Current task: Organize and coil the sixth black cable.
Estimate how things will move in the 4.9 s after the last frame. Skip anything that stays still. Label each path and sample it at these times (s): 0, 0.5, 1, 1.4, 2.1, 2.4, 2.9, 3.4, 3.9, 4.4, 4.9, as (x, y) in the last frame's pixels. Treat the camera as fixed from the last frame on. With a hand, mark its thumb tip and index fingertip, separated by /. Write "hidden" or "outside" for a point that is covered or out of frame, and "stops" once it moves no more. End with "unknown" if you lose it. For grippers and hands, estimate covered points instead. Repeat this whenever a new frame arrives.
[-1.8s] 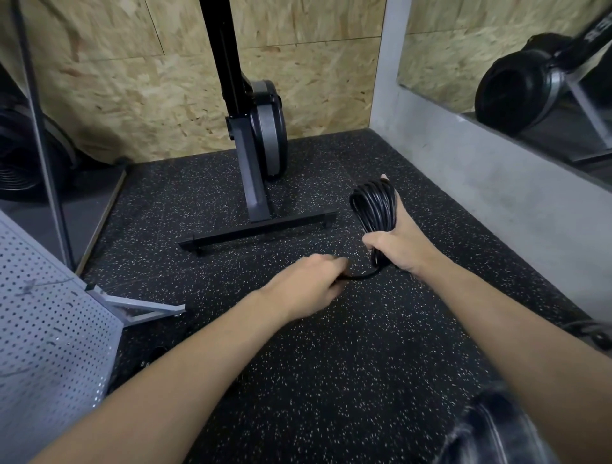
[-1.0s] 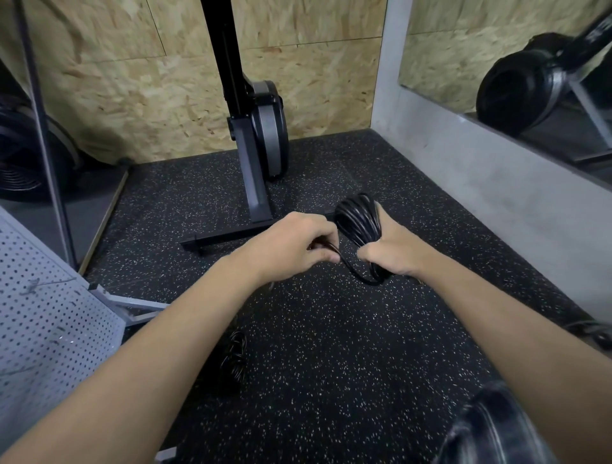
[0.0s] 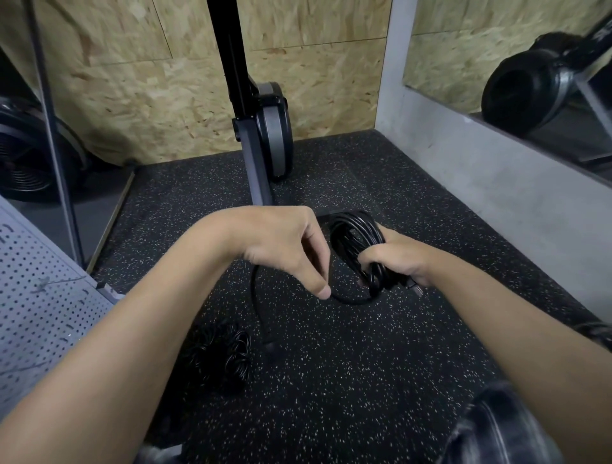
coiled black power cable: (361, 249) (360, 253) (317, 283) (333, 251) (332, 275) (330, 287) (335, 274) (356, 250) (370, 238) (349, 250) (319, 288)
left hand: (335, 292)/(327, 286) (337, 276)/(339, 271) (302, 191)/(296, 200) (280, 245)/(268, 257) (309, 278)/(333, 280) (330, 291)/(351, 282) (324, 267)/(326, 273) (333, 278)/(336, 286) (339, 280)/(330, 294) (352, 267)/(345, 265) (328, 244)/(315, 248)
right hand: (360, 266)/(348, 237) (357, 277)/(340, 245) (341, 316)/(328, 290) (348, 288)/(335, 266) (344, 304)/(315, 287) (347, 313)/(307, 306) (352, 303)/(321, 296) (361, 275)/(360, 277) (373, 255)/(371, 258) (365, 273)/(364, 252) (337, 298)/(326, 281)

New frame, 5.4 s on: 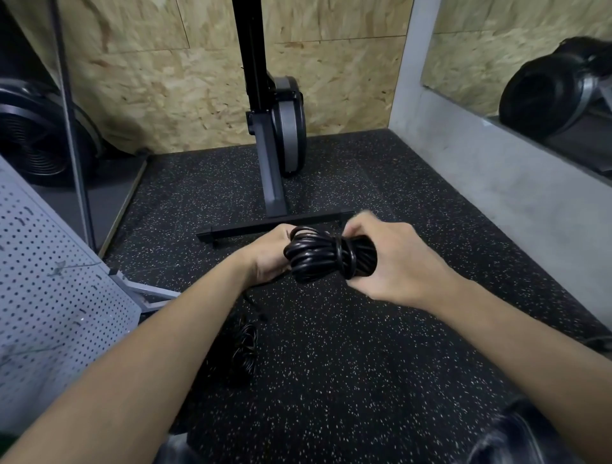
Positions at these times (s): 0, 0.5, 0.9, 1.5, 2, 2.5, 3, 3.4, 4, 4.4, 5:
coiled black power cable: (332, 255) (342, 234) (367, 238) (333, 279) (369, 230) (382, 235) (378, 237) (366, 227) (362, 238) (362, 241) (361, 249)
left hand: (324, 247)/(324, 257) (330, 253)/(326, 268) (367, 276)/(356, 287) (330, 252)/(330, 256) (337, 270)/(351, 260) (371, 278)/(378, 249) (370, 235)/(365, 236) (361, 227)/(346, 244) (356, 230)/(344, 246) (350, 230)/(340, 244) (338, 247)/(339, 237)
right hand: (344, 276)/(345, 243) (354, 253)/(339, 206) (374, 252)/(369, 217) (353, 301)/(357, 290) (374, 250)/(381, 234) (379, 251)/(380, 228) (369, 256)/(370, 227) (367, 250)/(370, 207) (358, 263)/(359, 226) (362, 264)/(355, 225) (356, 268)/(357, 229)

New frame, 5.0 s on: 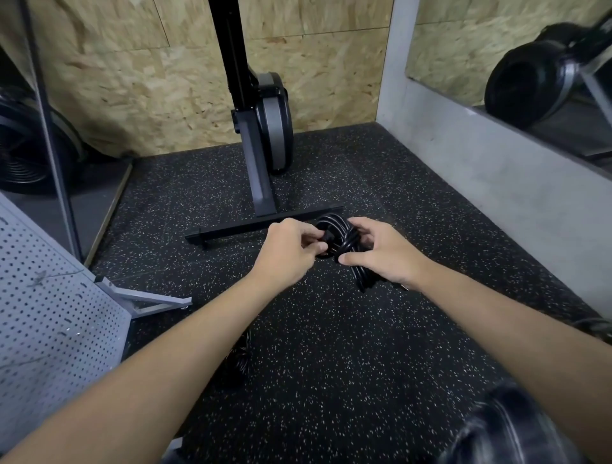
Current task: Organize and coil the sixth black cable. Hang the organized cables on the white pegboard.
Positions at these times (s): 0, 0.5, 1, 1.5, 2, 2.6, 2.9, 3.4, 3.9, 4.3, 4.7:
coiled black power cable: (345, 244) (339, 241) (320, 244) (298, 283) (240, 256) (130, 242) (104, 259) (109, 266) (86, 270) (86, 274) (73, 278)
left hand: (322, 243)/(323, 233) (322, 234)/(317, 242) (301, 231)/(290, 239) (276, 274)/(271, 285) (242, 263)/(240, 268) (126, 291)/(133, 269) (35, 331)/(36, 316) (45, 293)/(46, 270) (70, 291)/(62, 264) (67, 291)/(57, 267) (64, 282)/(64, 269)
right hand: (341, 263)/(341, 224) (340, 263)/(335, 221) (318, 263)/(319, 216) (318, 268)/(312, 239) (231, 258)/(247, 232) (111, 254)/(135, 239) (87, 280)/(105, 258) (102, 285)/(115, 267) (85, 293)/(94, 270) (83, 296)/(92, 276) (72, 296)/(88, 271)

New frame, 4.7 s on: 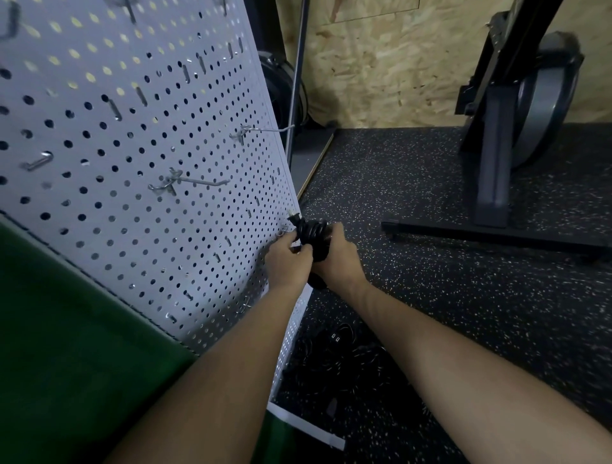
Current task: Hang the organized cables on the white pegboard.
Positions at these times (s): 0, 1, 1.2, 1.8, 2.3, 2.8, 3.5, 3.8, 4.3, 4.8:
round black cable bundle: (336, 346) (336, 346) (336, 346) (336, 346) (343, 346) (335, 342) (352, 338) (338, 339) (328, 352) (328, 333)
left hand: (308, 246)/(308, 231) (306, 242)/(297, 239) (305, 253)/(291, 244) (346, 334)/(342, 332) (341, 345)/(335, 340) (323, 325)/(320, 330) (343, 343)/(333, 341) (339, 329)/(331, 313) (333, 347)/(320, 344) (289, 308)/(289, 303)
right hand: (307, 260)/(325, 240) (312, 273)/(312, 251) (328, 281)/(322, 252) (385, 344)/(373, 320) (393, 354)/(378, 334) (397, 358)/(387, 333) (353, 361)/(367, 317) (353, 369)/(346, 321) (323, 410)/(324, 325) (321, 372)/(340, 316)

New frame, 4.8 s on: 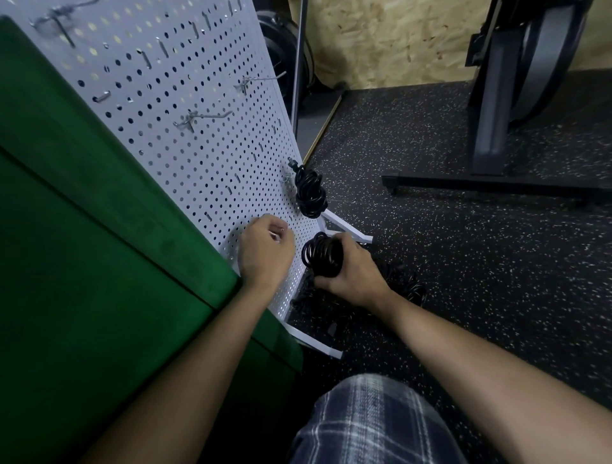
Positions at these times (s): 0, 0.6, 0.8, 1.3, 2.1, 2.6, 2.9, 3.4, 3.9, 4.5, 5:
round black cable bundle: (322, 255) (295, 242) (290, 240) (284, 241) (273, 235) (269, 247) stops
thick black cable bundle: hidden hidden hidden hidden hidden (372, 272) (386, 285) (393, 277) (361, 235) (313, 172) (277, 128)
left hand: (286, 228)/(287, 225) (257, 219)/(273, 241) (263, 210)/(277, 234) (286, 229)/(265, 215) (285, 237)/(265, 215) (361, 293)/(357, 270) (379, 303)/(364, 273) (383, 291)/(375, 272) (360, 216)/(355, 227) (232, 144)/(229, 102) (217, 151)/(206, 100)
right hand: (314, 280)/(331, 240) (289, 268)/(300, 228) (276, 262)/(290, 222) (279, 267)/(291, 224) (310, 273)/(321, 228) (371, 288)/(378, 249) (397, 299)/(401, 265) (407, 295)/(408, 260) (365, 266)/(370, 212) (304, 204)/(329, 159) (270, 165)/(291, 122)

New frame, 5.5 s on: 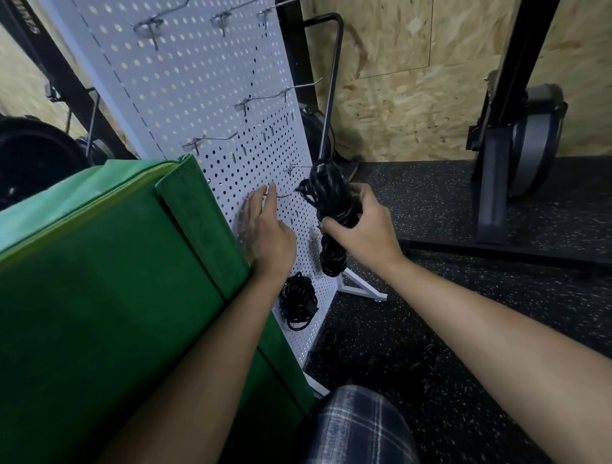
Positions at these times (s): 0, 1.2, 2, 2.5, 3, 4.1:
thick black cable bundle: (330, 196) (274, 201) (285, 215) stops
slim black cable bundle: hidden hidden (382, 367) (378, 347) (389, 269) (335, 178)
left hand: (270, 224)/(266, 182) (296, 207)/(251, 185) (381, 379)/(368, 353) (376, 358)/(374, 350) (382, 276)/(379, 263) (296, 170)/(308, 160)
right hand: (323, 220)/(340, 194) (294, 233)/(302, 196) (418, 328)/(419, 302) (415, 338)/(419, 320) (380, 258)/(380, 257) (317, 181)/(340, 162)

